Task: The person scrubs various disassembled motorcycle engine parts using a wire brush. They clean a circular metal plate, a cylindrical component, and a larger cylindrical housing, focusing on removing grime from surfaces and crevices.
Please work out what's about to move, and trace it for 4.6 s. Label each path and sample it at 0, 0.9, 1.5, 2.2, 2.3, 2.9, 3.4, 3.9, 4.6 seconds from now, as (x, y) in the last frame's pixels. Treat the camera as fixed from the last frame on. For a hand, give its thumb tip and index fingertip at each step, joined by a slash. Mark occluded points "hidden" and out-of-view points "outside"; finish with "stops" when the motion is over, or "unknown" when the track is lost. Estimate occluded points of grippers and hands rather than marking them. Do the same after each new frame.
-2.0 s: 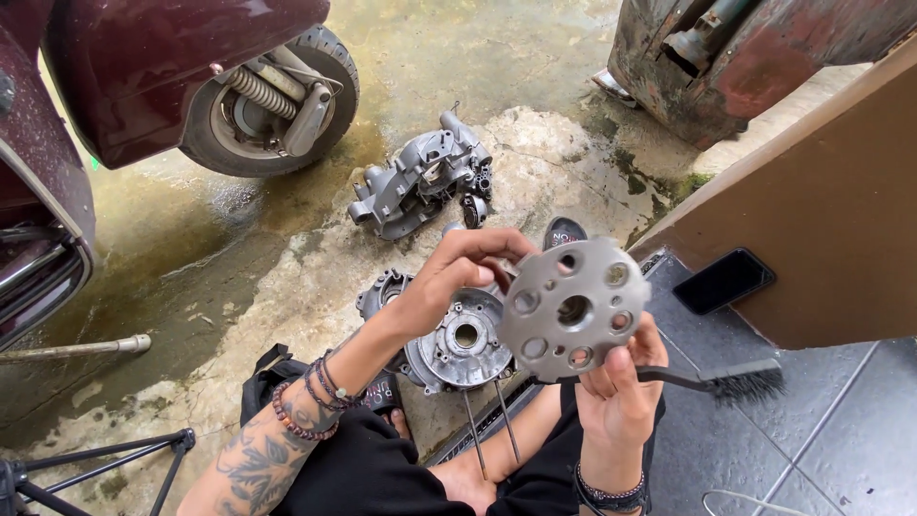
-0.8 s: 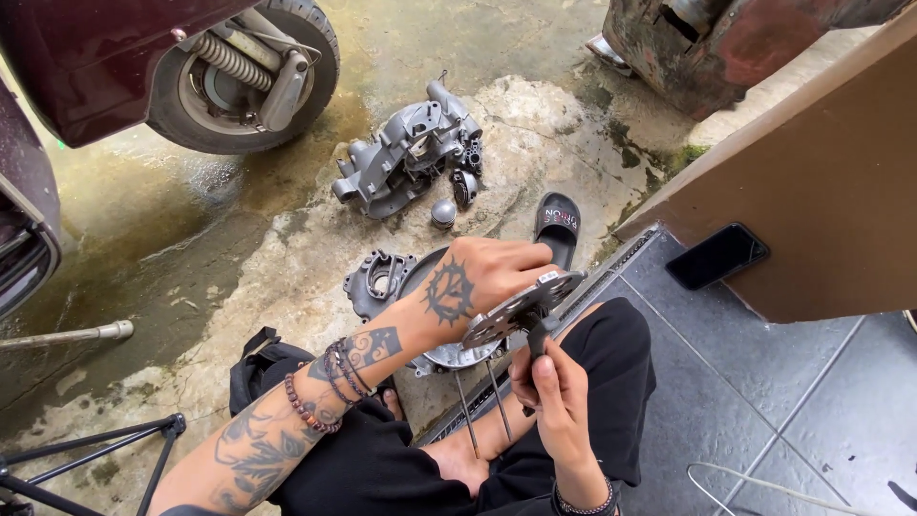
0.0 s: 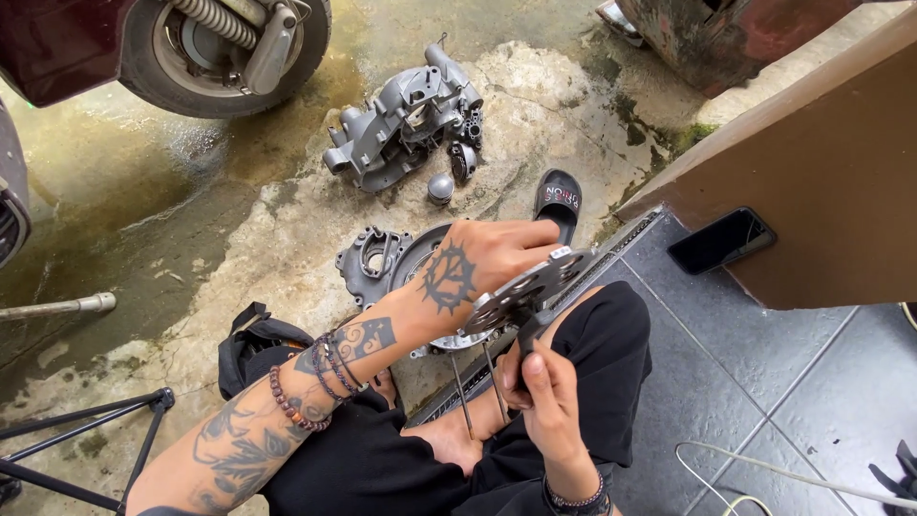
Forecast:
round perforated metal plate: (526, 291) (461, 279) (459, 284) (452, 301) stops
black wire brush: (527, 344) (509, 284) (511, 275) (489, 285) (487, 288) (476, 289) (485, 264) (478, 164) (460, 186)
left hand: (541, 240)/(534, 267) (472, 324)/(463, 295) (447, 289)/(442, 275) (439, 306)/(425, 288) (434, 301)/(423, 285) (441, 303)/(424, 282) (436, 280)/(424, 278) (440, 181)/(439, 179) (427, 205)/(425, 186)
right hand: (532, 360)/(508, 387) (487, 295)/(483, 270) (485, 288)/(487, 261) (480, 300)/(477, 275) (480, 301)/(478, 278) (469, 297)/(477, 281) (471, 269)/(480, 273) (467, 158)/(462, 167) (446, 179)/(448, 182)

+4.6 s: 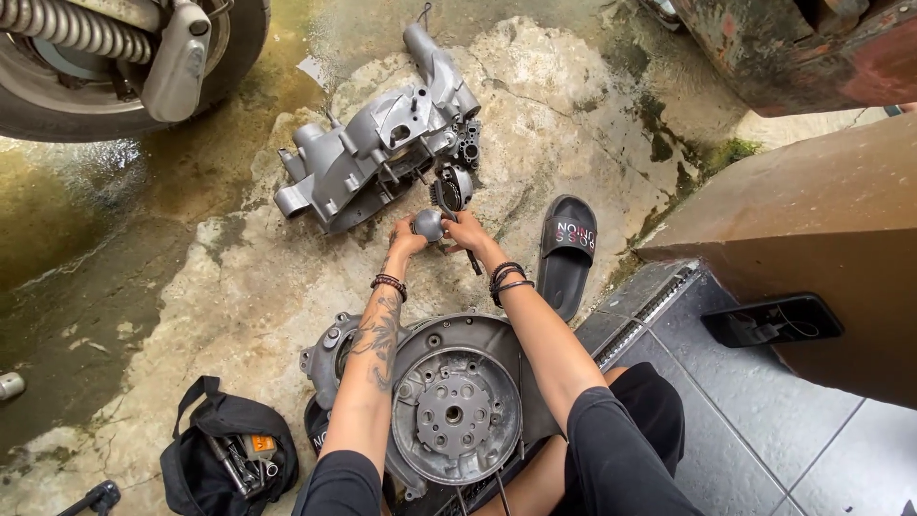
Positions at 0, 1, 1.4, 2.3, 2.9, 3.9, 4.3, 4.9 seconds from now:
black wire brush: (458, 226) (635, 343) outside outside outside outside outside outside
silver piston: (427, 225) (542, 301) outside outside outside outside outside outside
left hand: (417, 245)/(412, 215) (569, 361)/(554, 281) outside outside outside outside outside outside
right hand: (440, 221)/(443, 218) (612, 345)/(592, 310) outside outside outside outside outside outside

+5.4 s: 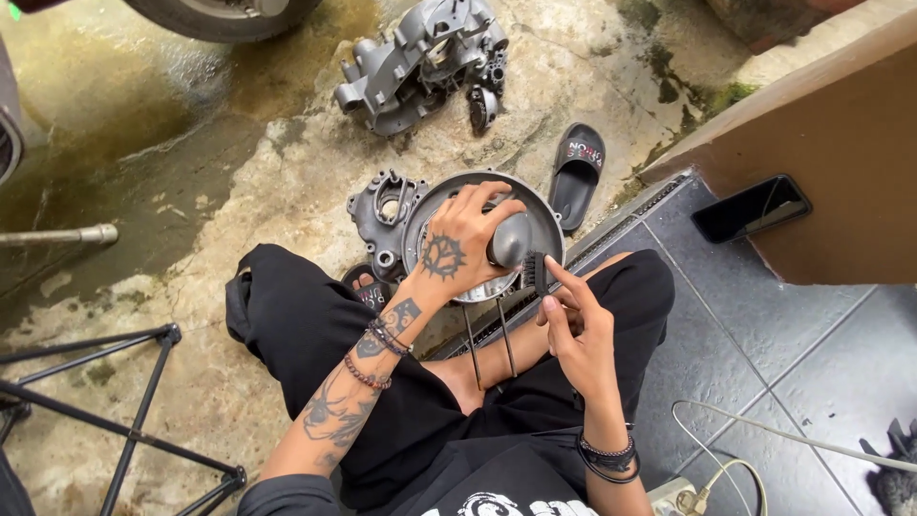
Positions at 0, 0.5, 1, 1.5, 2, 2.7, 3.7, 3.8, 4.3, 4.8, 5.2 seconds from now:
black wire brush: (542, 287) (535, 286) (520, 290) (489, 244) (490, 261) (477, 281) (481, 258) (477, 243) (500, 270) (501, 246) (490, 253)
silver piston: (510, 239) (480, 241) (474, 249) stops
left hand: (518, 261)/(518, 210) (504, 255)/(479, 215) (496, 258)/(462, 219) (489, 256)/(466, 228) (488, 262)/(467, 229) (490, 257)/(470, 229) (482, 254)/(470, 233) (478, 252)/(468, 233) (492, 258)/(473, 230) stops
right hand: (551, 298)/(547, 261) (541, 297)/(537, 264) (526, 299)/(522, 267) (488, 244)/(478, 213) (495, 274)/(484, 243) (481, 294)/(467, 267) (486, 267)/(475, 239) (477, 249)/(467, 222) (506, 284)/(489, 257) (505, 253)/(484, 229) (496, 265)/(479, 244)

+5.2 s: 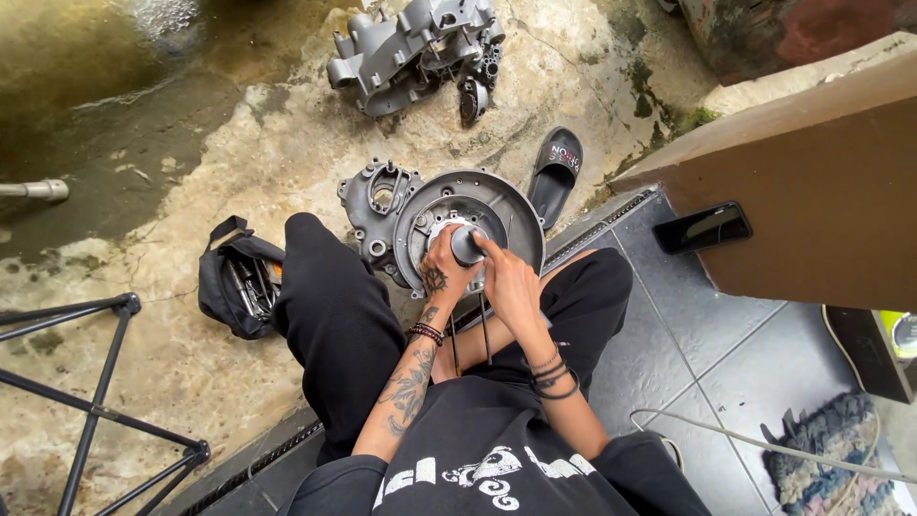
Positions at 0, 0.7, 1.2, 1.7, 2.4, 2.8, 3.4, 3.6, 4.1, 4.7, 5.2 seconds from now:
black wire brush: (484, 252) (481, 257) (493, 255) (478, 237) (464, 229) (499, 254) (490, 239) (487, 262) (496, 245) (477, 231) (465, 261)
right hand: (489, 264)/(475, 243) (488, 270)/(473, 249) (502, 268)/(485, 247) (485, 244)/(468, 223) (469, 241)/(451, 224) (502, 260)/(486, 240) (496, 247)/(482, 230) (485, 270)/(469, 253) (501, 249)/(487, 229) (484, 239)/(468, 219) (472, 270)/(456, 256)

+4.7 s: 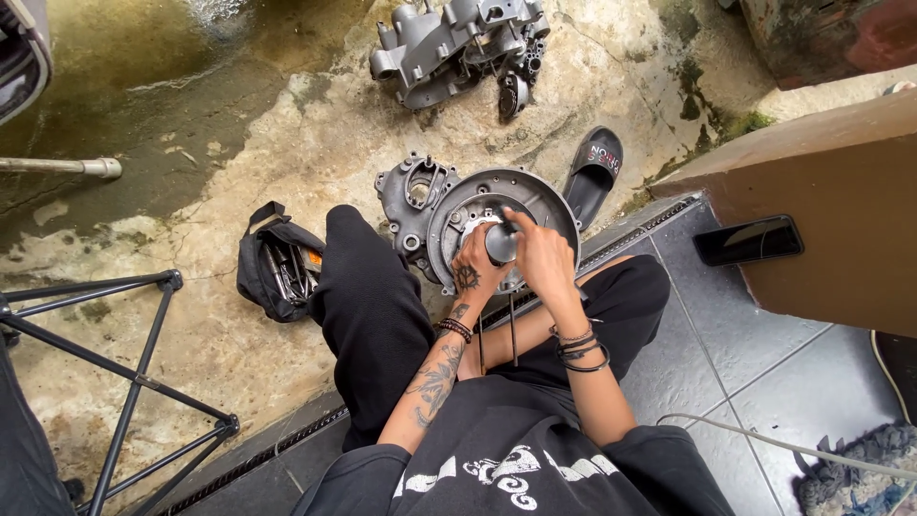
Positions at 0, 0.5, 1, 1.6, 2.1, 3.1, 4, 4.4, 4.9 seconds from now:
black wire brush: (514, 229) (500, 259) (536, 247) (537, 265) (532, 261) (539, 244) (549, 272) (555, 281) (550, 282)
silver piston: (500, 244) (502, 241) (501, 242) (499, 243) (499, 244) (499, 242) (510, 243) (524, 237) (522, 237)
left hand: (513, 253)/(496, 225) (505, 244)/(492, 229) (512, 257)/(493, 225) (511, 255)/(495, 223) (512, 256)/(496, 225) (511, 257)/(493, 224) (529, 250)/(511, 204) (540, 232)/(530, 191) (527, 246)/(527, 213)
right hand: (521, 238)/(506, 217) (506, 269)/(491, 253) (542, 254)/(528, 230) (522, 261)/(514, 250) (517, 254)/(511, 250) (529, 237)/(517, 219) (558, 279)/(560, 257) (563, 286)/(564, 266) (556, 288)/(556, 268)

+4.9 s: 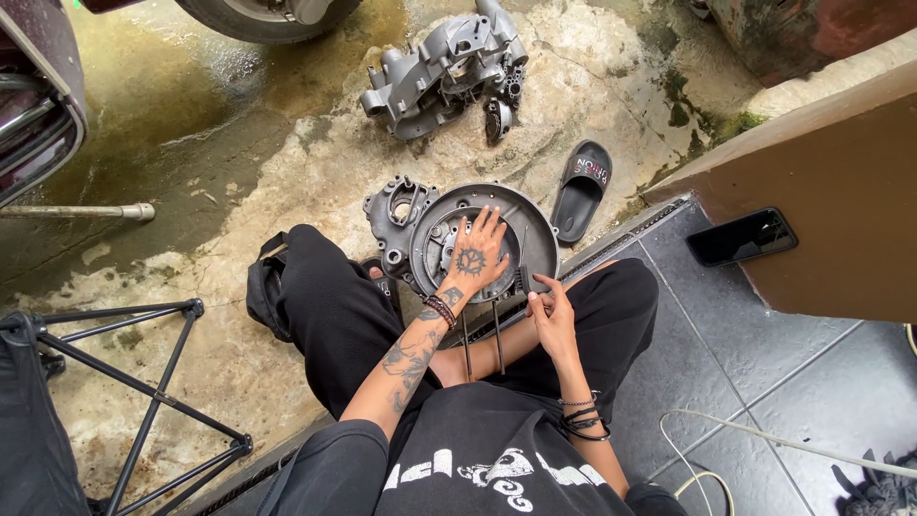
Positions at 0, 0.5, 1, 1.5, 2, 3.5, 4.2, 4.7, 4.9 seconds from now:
black wire brush: (527, 290) (526, 285) (497, 266) (489, 249) (481, 243) (528, 247) (538, 253) (533, 256) (541, 279)
silver piston: (500, 249) (501, 251) (478, 251) (477, 251) (474, 251) (478, 249) stops
left hand: (506, 257)/(503, 226) (502, 256)/(505, 231) (486, 278)/(486, 231) (483, 274)/(478, 234) stops
right hand: (533, 295)/(533, 276) (534, 293)/(539, 268) (499, 274)/(494, 251) (484, 259)/(481, 237) (479, 253)/(478, 229) (491, 263)/(480, 264) (504, 258)/(494, 260) (501, 260)/(489, 258) (513, 285)/(502, 286)

